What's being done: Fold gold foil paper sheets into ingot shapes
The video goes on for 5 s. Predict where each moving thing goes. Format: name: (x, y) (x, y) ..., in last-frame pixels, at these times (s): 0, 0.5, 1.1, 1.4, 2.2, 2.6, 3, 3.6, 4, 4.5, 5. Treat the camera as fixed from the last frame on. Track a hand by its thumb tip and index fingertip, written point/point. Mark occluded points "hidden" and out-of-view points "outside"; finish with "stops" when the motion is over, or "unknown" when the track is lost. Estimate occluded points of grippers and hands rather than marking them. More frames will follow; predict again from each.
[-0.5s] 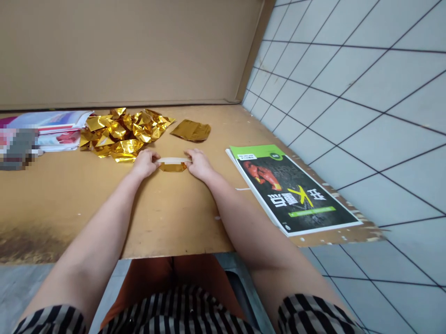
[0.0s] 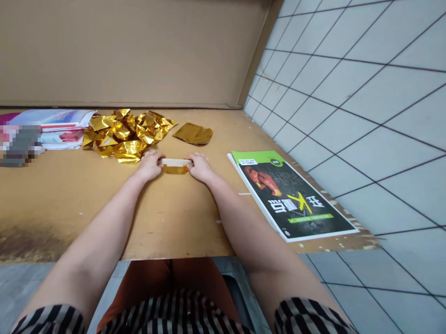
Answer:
left hand: (160, 165)/(165, 160) (161, 165)/(163, 167) (177, 174)/(177, 167) (189, 182)/(185, 166) (186, 185)/(181, 163) (179, 185)/(169, 163) (179, 184)/(170, 163) (177, 181)/(167, 163) (166, 167)/(165, 164) stops
right hand: (187, 164)/(181, 161) (188, 164)/(182, 165) (190, 166)/(183, 170) (188, 166)/(182, 167) (162, 168)/(169, 159) (162, 170)/(169, 161) (169, 173)/(174, 163) (176, 175)/(180, 162) (177, 172)/(179, 163) (186, 167)/(183, 167) (188, 172)/(187, 171)

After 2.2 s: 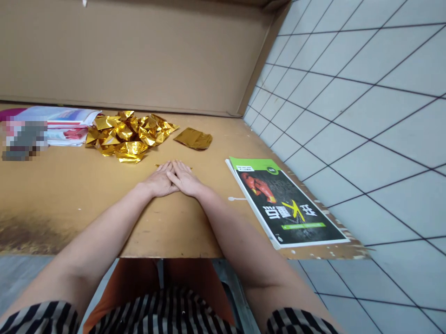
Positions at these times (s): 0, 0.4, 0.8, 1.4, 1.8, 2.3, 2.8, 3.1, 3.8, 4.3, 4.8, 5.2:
left hand: (184, 187)/(181, 165) (177, 186)/(169, 165) (177, 186)/(170, 165) (176, 182)/(167, 165) (166, 168)/(165, 166) (163, 166)/(164, 166) (164, 169)/(163, 169) (162, 172)/(164, 171) (158, 171)/(162, 176) (177, 183)/(176, 171) (172, 174)/(173, 174) (187, 181)/(179, 165)
right hand: (162, 169)/(169, 161) (161, 171)/(169, 163) (168, 174)/(173, 165) (175, 177)/(179, 165) (176, 174)/(179, 166) (185, 169)/(182, 169) (187, 174)/(186, 174) (187, 170)/(182, 167) (190, 173)/(184, 176) (175, 173)/(175, 171) (167, 177)/(171, 166) (171, 180)/(173, 166)

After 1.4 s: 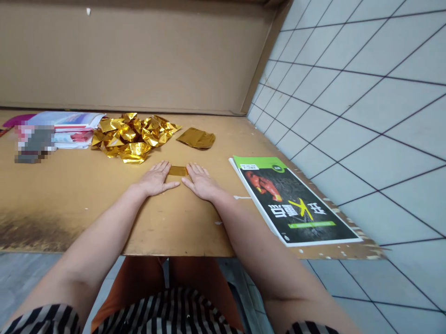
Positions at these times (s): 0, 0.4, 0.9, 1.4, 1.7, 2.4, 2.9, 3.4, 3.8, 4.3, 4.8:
left hand: (179, 182)/(170, 164) (168, 168)/(168, 166) (166, 166)/(167, 166) (167, 169)/(166, 168) (165, 171)/(167, 171) (161, 171)/(165, 175) (181, 182)/(179, 171) (175, 174)/(176, 173) (190, 180)/(182, 164) (179, 182)/(174, 166) (178, 186)/(171, 166)
right hand: (178, 176)/(182, 164) (179, 173)/(182, 165) (188, 168)/(185, 168) (190, 173)/(189, 173) (190, 169)/(185, 166) (193, 172)/(187, 175) (178, 173)/(178, 170) (170, 176)/(174, 165) (174, 180)/(176, 165) (172, 179)/(176, 166) (167, 174)/(172, 164)

